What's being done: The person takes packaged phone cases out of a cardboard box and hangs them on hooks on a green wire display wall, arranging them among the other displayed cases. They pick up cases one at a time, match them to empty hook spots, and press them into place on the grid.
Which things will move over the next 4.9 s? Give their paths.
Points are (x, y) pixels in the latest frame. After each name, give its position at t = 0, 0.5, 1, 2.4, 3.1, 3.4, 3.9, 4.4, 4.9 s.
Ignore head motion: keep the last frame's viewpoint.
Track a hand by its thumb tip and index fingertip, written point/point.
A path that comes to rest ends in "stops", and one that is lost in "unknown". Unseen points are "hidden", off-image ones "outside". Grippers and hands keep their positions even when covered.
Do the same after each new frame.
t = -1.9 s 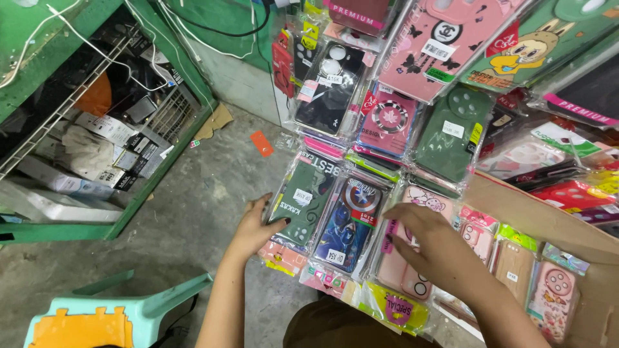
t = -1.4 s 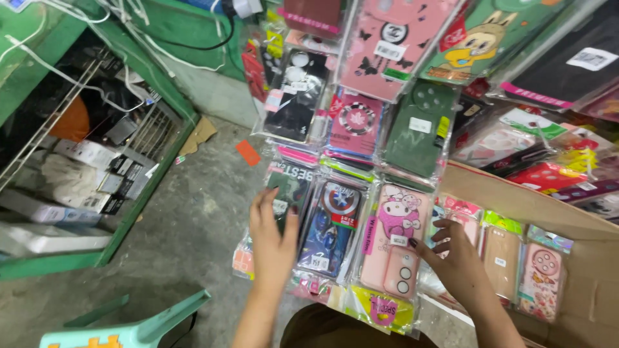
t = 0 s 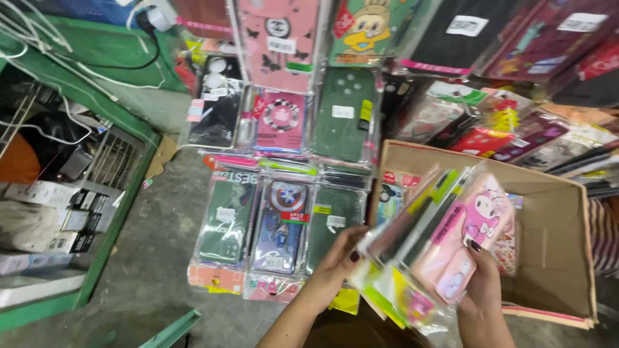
pink My Melody phone case: (464, 240) outside outside hidden hidden hidden hidden hidden hidden
dark green phone case with yellow header: hidden hidden hidden (471, 247) (481, 233) (467, 230) (516, 215) hidden hidden
anime phone case in lime-green packaging: hidden hidden hidden hidden (406, 232) (425, 242) (474, 235) (470, 234) (492, 231)
black phone case with yellow header: hidden hidden hidden hidden hidden hidden (437, 238) (431, 231) (450, 250)
left hand: (356, 249)/(365, 232) (515, 271)/(490, 229) (518, 231)/(493, 205) (459, 256)/(450, 239) (393, 237)/(391, 227) (408, 239)/(405, 229) (445, 238)/(434, 221) (423, 228)/(412, 212) (440, 247)/(423, 223)
right hand: (472, 247)/(455, 227) (546, 253)/(523, 229) outside (534, 253)/(510, 233) (500, 246)/(497, 231) (478, 235)/(491, 226) (495, 246)/(496, 231) (485, 243)/(489, 232) (483, 238)/(475, 224)

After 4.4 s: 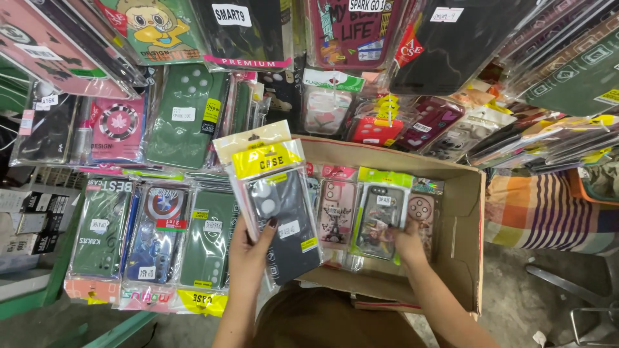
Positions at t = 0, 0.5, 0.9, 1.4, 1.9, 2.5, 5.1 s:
anime phone case in lime-green packaging: (380, 222) (365, 225) stops
black phone case with yellow header: (284, 226) (305, 243) (367, 214) (330, 215) (327, 214) (316, 208) hidden
plain pink phone case with cream header: hidden (266, 212) (287, 220) (270, 232) (278, 231) (270, 236) hidden
left hand: (274, 224)/(267, 209) (294, 241)/(280, 219) (278, 228)/(274, 211) (258, 247)/(257, 233) (267, 243)/(270, 234) (259, 247)/(262, 237) unknown
right hand: (392, 230)/(398, 218) (362, 226)/(361, 213) (375, 221)/(373, 201) (340, 219)/(357, 189) (327, 236)/(339, 218) (314, 236)/(321, 220) unknown

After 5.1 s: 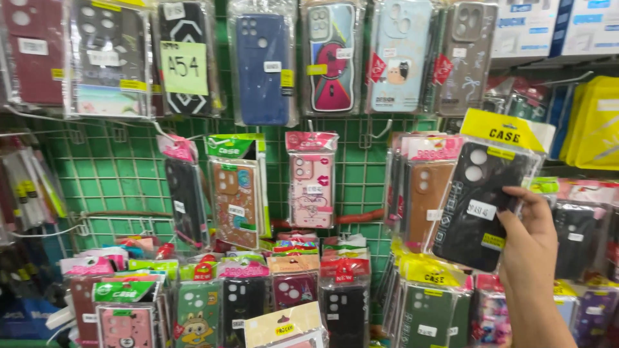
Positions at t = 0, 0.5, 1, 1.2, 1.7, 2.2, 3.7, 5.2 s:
pink My Melody phone case: hidden hidden hidden hidden (362, 258) (354, 273) outside outside
black phone case with yellow header: (479, 205) (434, 206) (436, 198) (436, 198) hidden hidden hidden hidden
plain pink phone case with cream header: hidden hidden (353, 304) (387, 271) (442, 211) (439, 207) hidden hidden
right hand: (497, 212)/(506, 190) (449, 203)/(446, 186) (414, 284)/(414, 256) (420, 278)/(420, 254) (463, 219)/(474, 185) (456, 216)/(461, 185) outside outside

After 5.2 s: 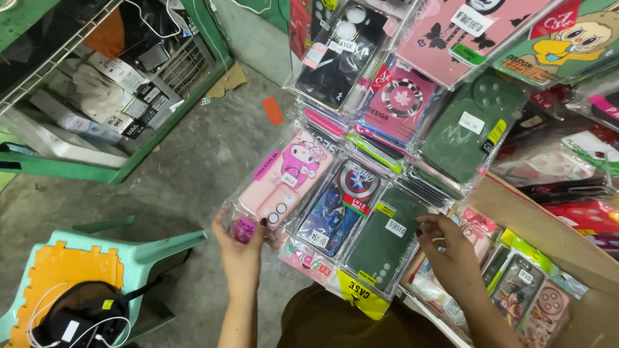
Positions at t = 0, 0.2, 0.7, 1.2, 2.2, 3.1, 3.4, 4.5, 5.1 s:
pink My Melody phone case: (284, 181) (290, 182) (301, 179) (301, 179) (301, 179) (301, 179) (301, 179) (301, 179) hidden
bundle of phone cases with green case on top: (384, 239) (384, 239) (382, 241) (386, 252) (431, 238) (585, 288) (499, 286) (469, 279) (292, 212)
left hand: (261, 224)/(228, 208) (271, 225)/(232, 208) (344, 242)/(349, 220) (341, 240)/(350, 223) (403, 250)/(398, 230) (459, 261)/(453, 229) (474, 275)/(467, 244) (448, 283)/(418, 211) (271, 248)/(263, 209)
right hand: (418, 239)/(419, 220) (412, 247)/(428, 220) (413, 250)/(417, 231) (404, 260)/(417, 240) (463, 302)/(468, 271) (597, 310)/(598, 284) (513, 305)/(515, 272) (494, 301)/(514, 251) (425, 260)/(432, 224)

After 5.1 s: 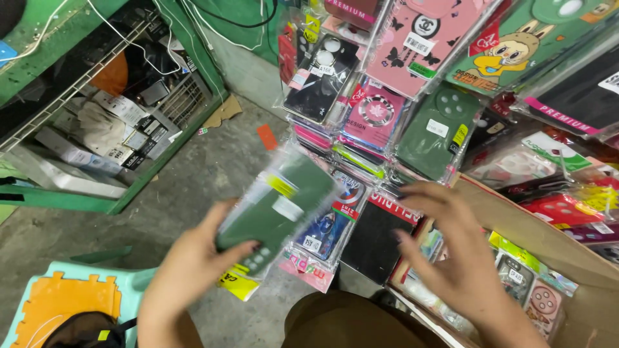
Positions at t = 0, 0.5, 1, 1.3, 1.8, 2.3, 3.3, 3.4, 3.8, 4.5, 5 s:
bundle of phone cases with green case on top: (276, 213) (267, 190) (280, 179) (286, 178) (286, 183) (298, 179) stops
blue Captain America phone case: (329, 222) (329, 222) (329, 222) (329, 222) (328, 218) (370, 233) (502, 280) (492, 278) (516, 289) hidden hidden
blue floral phone case with pink header: hidden hidden hidden hidden hidden hidden hidden hidden (436, 265) (441, 275) (511, 276)
purple Kuromi phone case: hidden hidden hidden hidden hidden hidden hidden hidden (424, 229) (412, 235) (424, 251)
left hand: (257, 247)/(249, 212) (251, 212)/(251, 198) (259, 201)/(254, 177) (265, 200)/(258, 179) (269, 205)/(261, 181) (256, 181)/(248, 166) (442, 288)/(447, 272) (441, 286)/(443, 267) (431, 270)/(432, 254) (416, 265)/(418, 256) (409, 255)/(413, 251)
right hand: (393, 244)/(395, 209) (549, 233)/(545, 224) outside/(615, 244) (422, 247)/(406, 233) (331, 230)/(336, 224) (374, 254)/(380, 228) (469, 304)/(531, 284) (467, 302)/(515, 282) (488, 308)/(490, 288) (467, 307)/(466, 284) (499, 304)/(514, 293)

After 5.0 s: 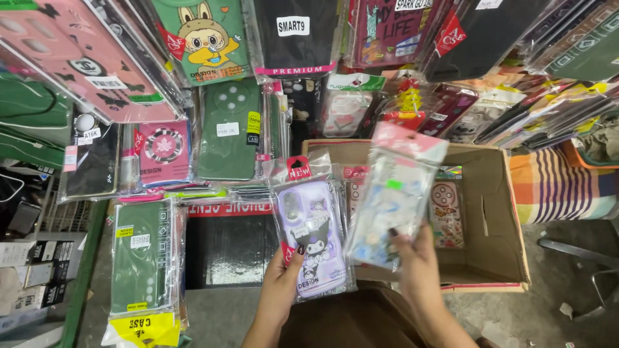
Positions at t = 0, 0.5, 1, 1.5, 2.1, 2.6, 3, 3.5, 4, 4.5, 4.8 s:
blue Captain America phone case: hidden hidden (296, 265) (257, 277) (250, 311) (294, 300) (250, 301) (239, 278) hidden hidden hidden
purple Kuromi phone case: (312, 238) (312, 252) (337, 233) (411, 186) (335, 199) (336, 217) (294, 245) (309, 249) (386, 189) (519, 85) outside
left hand: (299, 253)/(305, 244) (310, 268)/(286, 234) (284, 269)/(262, 234) (214, 296)/(228, 255) (272, 322)/(259, 298) (317, 321)/(315, 310) (283, 292)/(283, 283) (264, 279)/(286, 265) unknown
right hand: (395, 238)/(404, 219) (336, 285)/(345, 233) (352, 265)/(351, 239) (409, 224)/(412, 200) (349, 237)/(344, 206) (362, 249)/(352, 217) (323, 264)/(315, 241) (339, 266)/(329, 247) unknown

